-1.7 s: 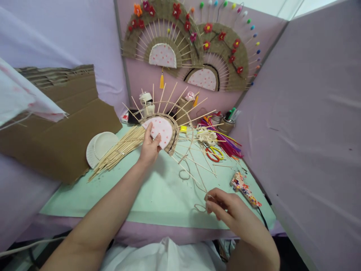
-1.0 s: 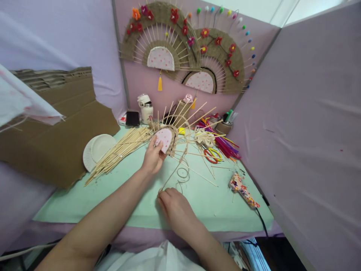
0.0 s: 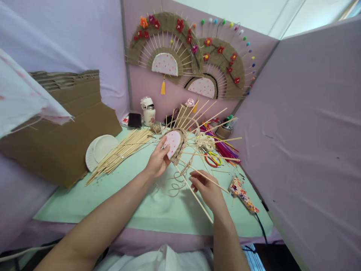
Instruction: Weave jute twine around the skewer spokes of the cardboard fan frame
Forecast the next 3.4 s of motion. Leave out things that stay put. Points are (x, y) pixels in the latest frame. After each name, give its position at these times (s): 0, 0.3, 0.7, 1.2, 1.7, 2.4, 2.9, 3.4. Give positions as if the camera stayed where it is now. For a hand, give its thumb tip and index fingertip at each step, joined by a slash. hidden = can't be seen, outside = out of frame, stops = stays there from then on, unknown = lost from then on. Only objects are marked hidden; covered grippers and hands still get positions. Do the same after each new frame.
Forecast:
left hand: (170, 145)/(167, 135) (172, 146)/(168, 136) (173, 147)/(169, 137) (174, 147)/(170, 137) (173, 147)/(169, 138) (172, 147)/(167, 138) (173, 148)/(163, 135) (172, 145)/(172, 142)
right hand: (191, 176)/(189, 176) (196, 168)/(192, 167) (194, 167)/(193, 166) (193, 167)/(193, 166) (191, 170)/(191, 166) (195, 170)/(196, 162) (206, 172)/(204, 170) (231, 179)/(232, 175)

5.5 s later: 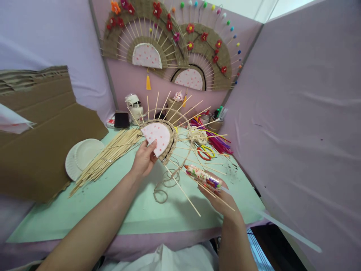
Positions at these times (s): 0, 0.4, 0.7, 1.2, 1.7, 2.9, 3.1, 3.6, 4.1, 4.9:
floral hot glue gun: (205, 178) (205, 180) (205, 180) (205, 180) (204, 180) (219, 168) (233, 173) (233, 180) stops
right hand: (199, 187)/(204, 187) (198, 187)/(200, 186) (199, 186)/(200, 186) (198, 186)/(202, 187) (198, 184)/(205, 191) (216, 174)/(215, 172) (232, 179)/(232, 174) (203, 170)/(201, 172) (184, 168)/(185, 171) (184, 169)/(186, 172)

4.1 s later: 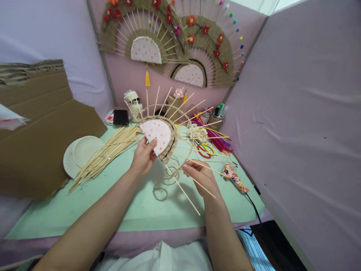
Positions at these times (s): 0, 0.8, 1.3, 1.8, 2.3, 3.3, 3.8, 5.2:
cardboard fan frame with skewer spokes: (162, 134) (163, 135) (163, 135) (161, 135) (163, 137) stops
left hand: (157, 139)/(155, 135) (158, 140)/(156, 135) (158, 140)/(155, 135) (157, 139)/(156, 134) (158, 140)/(158, 137) (162, 143)/(162, 141) (160, 142)/(160, 138) (159, 141)/(159, 138)
right hand: (183, 166)/(185, 169) (184, 166)/(185, 170) (185, 166)/(186, 167) (188, 163)/(182, 163) (181, 166)/(181, 164) (180, 168)/(182, 167) (182, 168)/(180, 157) (178, 176)/(182, 168)

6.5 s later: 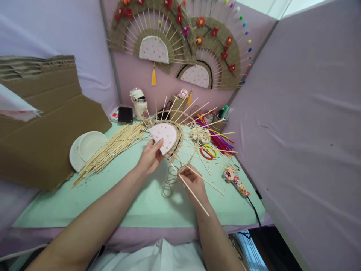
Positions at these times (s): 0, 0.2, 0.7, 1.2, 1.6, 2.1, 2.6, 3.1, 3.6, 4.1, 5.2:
cardboard fan frame with skewer spokes: (170, 138) (170, 138) (168, 138) (167, 137) (162, 135) (162, 135) (158, 133) (166, 136) (162, 136) (160, 135) (171, 140)
strand of jute twine: (172, 178) (174, 176) (178, 171) (187, 172) (185, 170) (189, 168) (194, 196) (179, 172) (178, 177) (181, 174) (177, 180)
left hand: (164, 140)/(163, 137) (165, 141)/(164, 138) (164, 140)/(164, 136) (161, 139)/(164, 138) (156, 137)/(161, 135) (155, 137)/(162, 134) (152, 135)/(159, 132) (159, 139)/(161, 134) (157, 138)/(158, 133) (156, 137)/(157, 134) (168, 142)/(166, 138)
right hand: (178, 174)/(180, 175) (184, 172)/(185, 172) (203, 166)/(199, 165) (223, 161)/(223, 163) (235, 164)/(238, 169) (238, 165)/(245, 163) (244, 172)/(251, 169) (195, 168)/(192, 167) (191, 168)/(188, 168) (219, 166)/(217, 166) (178, 163)/(179, 153)

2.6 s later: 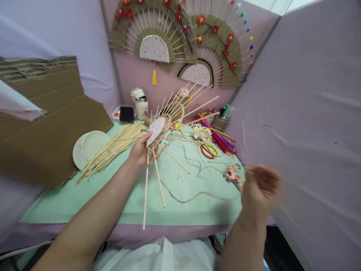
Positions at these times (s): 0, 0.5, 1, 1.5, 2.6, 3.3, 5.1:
cardboard fan frame with skewer spokes: (159, 132) (167, 135) (163, 135) (161, 134) (172, 139) (182, 146) hidden
strand of jute twine: (195, 194) (180, 171) (179, 176) (182, 173) (178, 178) (185, 192) (179, 152)
left hand: (153, 134)/(160, 131) (160, 138)/(162, 133) (158, 137)/(159, 132) (157, 136)/(158, 133) (168, 141)/(166, 137) (174, 144)/(174, 142) unknown
right hand: (245, 171)/(252, 168) (195, 167)/(193, 166) (191, 166)/(189, 167) (220, 164)/(218, 165) (179, 162)/(180, 151) (184, 147)/(186, 136) (190, 103)/(188, 101)

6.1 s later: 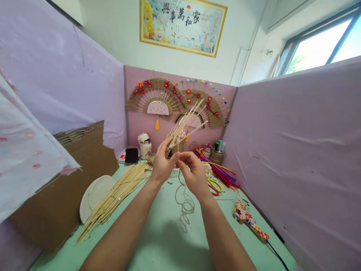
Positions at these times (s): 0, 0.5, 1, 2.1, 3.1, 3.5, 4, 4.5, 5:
cardboard fan frame with skewer spokes: (175, 140) (176, 142) (180, 144) (172, 147) (174, 150) stops
floral hot glue gun: (249, 221) (246, 216) (244, 213) (218, 175) (208, 169) (207, 169) (207, 169) (210, 169) (225, 180)
left hand: (179, 151)/(173, 138) (177, 153)/(175, 139) (177, 156)/(180, 140) (175, 157)/(176, 142) (179, 160)/(180, 147) stops
right hand: (178, 160)/(178, 159) (220, 197)/(218, 187) (244, 222)/(246, 211) (212, 180)/(212, 185) (199, 176)/(199, 169) (199, 176)/(198, 169) (199, 175)/(198, 171) (201, 174)/(199, 169) (221, 186)/(222, 184)

